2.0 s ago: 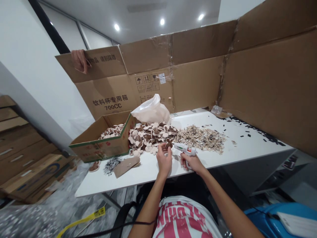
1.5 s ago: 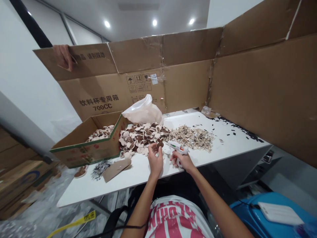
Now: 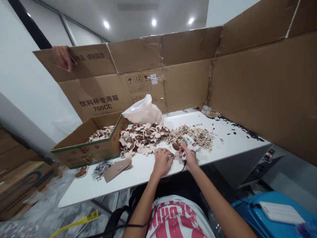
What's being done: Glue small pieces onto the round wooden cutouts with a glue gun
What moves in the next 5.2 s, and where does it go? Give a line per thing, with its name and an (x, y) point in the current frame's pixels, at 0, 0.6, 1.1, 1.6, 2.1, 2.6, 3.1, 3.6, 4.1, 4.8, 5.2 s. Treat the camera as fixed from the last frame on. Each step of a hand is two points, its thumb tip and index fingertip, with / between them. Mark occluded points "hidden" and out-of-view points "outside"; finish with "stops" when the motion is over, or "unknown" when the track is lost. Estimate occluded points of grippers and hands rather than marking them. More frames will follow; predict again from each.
left hand: (173, 158)/(174, 158) (166, 149)/(167, 148) (168, 150)/(168, 150) (168, 151)/(166, 150) (167, 152)/(167, 151) (170, 152)/(168, 152) (173, 154)/(171, 153) (173, 155)/(171, 154) (173, 154)/(170, 156) (174, 155)/(172, 155) (173, 154)/(173, 153)

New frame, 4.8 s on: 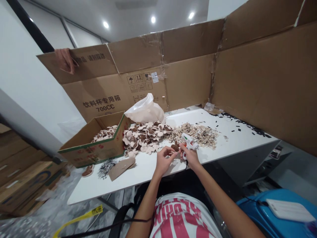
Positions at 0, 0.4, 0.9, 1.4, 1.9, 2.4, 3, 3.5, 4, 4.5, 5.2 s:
brown round wooden cutout: (175, 147) (175, 147) (175, 147) (175, 147) (175, 148) (174, 148) (174, 149) (174, 150) (174, 151) (172, 152) (171, 152)
left hand: (177, 153)/(175, 153) (176, 152)/(176, 151) (175, 151)/(174, 151) (174, 150)/(173, 149) (172, 149)/(173, 146) (172, 148)/(173, 148) (173, 149)/(173, 148) (173, 149)/(172, 149) (172, 150)/(172, 150) (171, 149)/(171, 148) (173, 151)/(173, 154)
right hand: (180, 144)/(180, 146) (180, 143)/(180, 147) (180, 143)/(180, 147) (180, 144)/(180, 146) (179, 144)/(180, 146) (178, 145)/(178, 148) (177, 146)/(178, 147) (177, 146)/(177, 148) (176, 148)/(177, 149) (176, 148)/(177, 149) (176, 148)/(175, 151)

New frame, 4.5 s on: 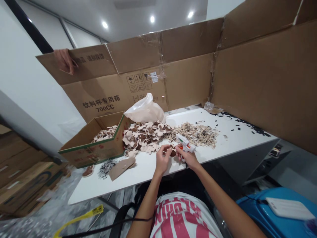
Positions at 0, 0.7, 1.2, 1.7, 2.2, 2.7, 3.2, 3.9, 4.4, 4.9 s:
left hand: (170, 149)/(171, 148) (173, 150)/(173, 154) (173, 150)/(173, 152) (173, 150)/(173, 152) (173, 150)/(174, 154) (173, 151)/(173, 155) (174, 151)/(174, 151) (170, 148)/(172, 148) (169, 148)/(172, 149) (166, 147)/(169, 146)

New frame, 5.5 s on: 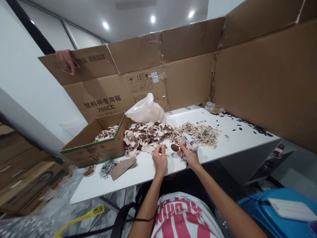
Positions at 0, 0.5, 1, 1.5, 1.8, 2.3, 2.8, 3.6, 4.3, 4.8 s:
left hand: (164, 147)/(166, 147) (162, 147)/(166, 146) (168, 148)/(169, 148) (166, 147)/(168, 147) (164, 148)/(167, 153) (167, 147)/(168, 147) (164, 147)/(166, 150) (168, 149)/(170, 148) (165, 146)/(163, 147) (173, 150)/(174, 148)

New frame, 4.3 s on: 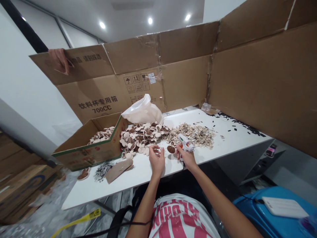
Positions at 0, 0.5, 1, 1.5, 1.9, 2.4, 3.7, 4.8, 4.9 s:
left hand: (162, 147)/(160, 149) (170, 151)/(171, 149) (169, 151)/(171, 150) (170, 151)/(170, 151) (168, 151)/(166, 146) (169, 151)/(169, 156) stops

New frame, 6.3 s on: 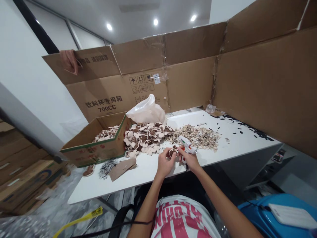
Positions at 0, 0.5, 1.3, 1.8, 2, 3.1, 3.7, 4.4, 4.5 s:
white hot glue gun: (187, 144) (189, 144) (184, 149) (180, 151) (180, 151) (180, 151) (181, 151) (188, 144) (187, 145)
brown round wooden cutout: (172, 152) (171, 151) (161, 147) (161, 147) (161, 148) (161, 147) (161, 148) (174, 152) (175, 153)
left hand: (175, 153)/(175, 154) (174, 152)/(172, 147) (160, 148)/(158, 149) (160, 148)/(159, 150) (160, 148)/(159, 149) (160, 148)/(159, 149) (159, 148)/(158, 149) (172, 151)/(171, 150) (173, 151)/(173, 151)
right hand: (178, 148)/(178, 151) (180, 146)/(180, 149) (177, 151)/(176, 158) (175, 156)/(177, 166) (174, 156)/(177, 166) (176, 157)/(178, 165) (175, 156)/(175, 164) (180, 147)/(179, 150) (179, 148)/(180, 151)

